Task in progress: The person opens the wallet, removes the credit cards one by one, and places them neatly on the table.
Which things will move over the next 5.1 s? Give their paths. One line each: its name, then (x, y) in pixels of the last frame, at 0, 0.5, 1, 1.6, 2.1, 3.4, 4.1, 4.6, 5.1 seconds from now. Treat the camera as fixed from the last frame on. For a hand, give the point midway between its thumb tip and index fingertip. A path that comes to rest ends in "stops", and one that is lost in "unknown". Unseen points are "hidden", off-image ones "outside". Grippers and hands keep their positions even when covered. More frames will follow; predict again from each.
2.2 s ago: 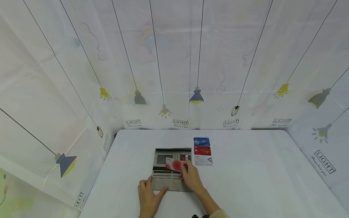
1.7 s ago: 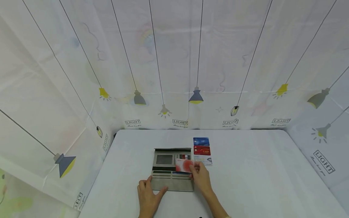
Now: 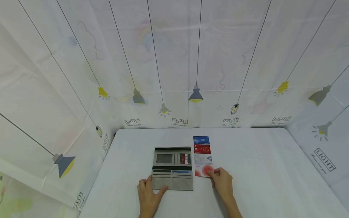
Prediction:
right hand: (214, 171) (214, 171) (214, 171) (214, 169) (210, 165) (190, 169) (187, 169) stops

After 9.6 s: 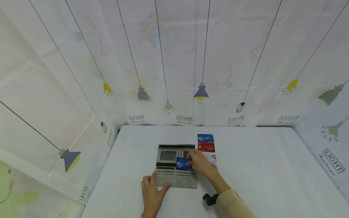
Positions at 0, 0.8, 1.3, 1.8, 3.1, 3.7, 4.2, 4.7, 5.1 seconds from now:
blue VIP card: (185, 164) (187, 165) (195, 164) (205, 172) (211, 183) (211, 184) (211, 182) stops
right hand: (192, 160) (196, 159) (205, 159) (216, 166) (221, 179) stops

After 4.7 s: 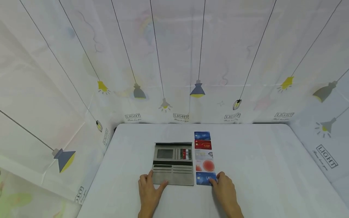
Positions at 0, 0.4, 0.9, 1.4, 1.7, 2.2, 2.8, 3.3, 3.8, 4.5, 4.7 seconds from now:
right hand: (218, 179) (218, 177) (214, 170) (203, 164) (195, 162) (186, 162) (177, 163) stops

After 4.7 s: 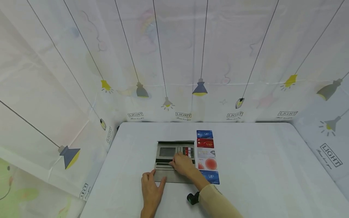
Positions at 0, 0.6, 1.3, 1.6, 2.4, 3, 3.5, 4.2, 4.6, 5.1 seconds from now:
black chip card: (165, 163) (165, 163) (165, 162) (165, 162) (165, 162) (166, 161) (165, 161) (167, 158) (170, 157) (180, 152)
right hand: (176, 162) (177, 161) (177, 158) (177, 158) (176, 159) (176, 158) (177, 157) (179, 157) (182, 153) (191, 150)

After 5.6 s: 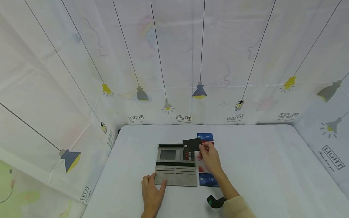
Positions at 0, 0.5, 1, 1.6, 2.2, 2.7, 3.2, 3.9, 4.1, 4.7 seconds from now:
black chip card: (193, 145) (209, 138) (219, 135) (224, 136) (222, 138) stops
right hand: (204, 145) (219, 139) (230, 137) (234, 136) (232, 139) (232, 139) (233, 139) (231, 139) (225, 138) (201, 143)

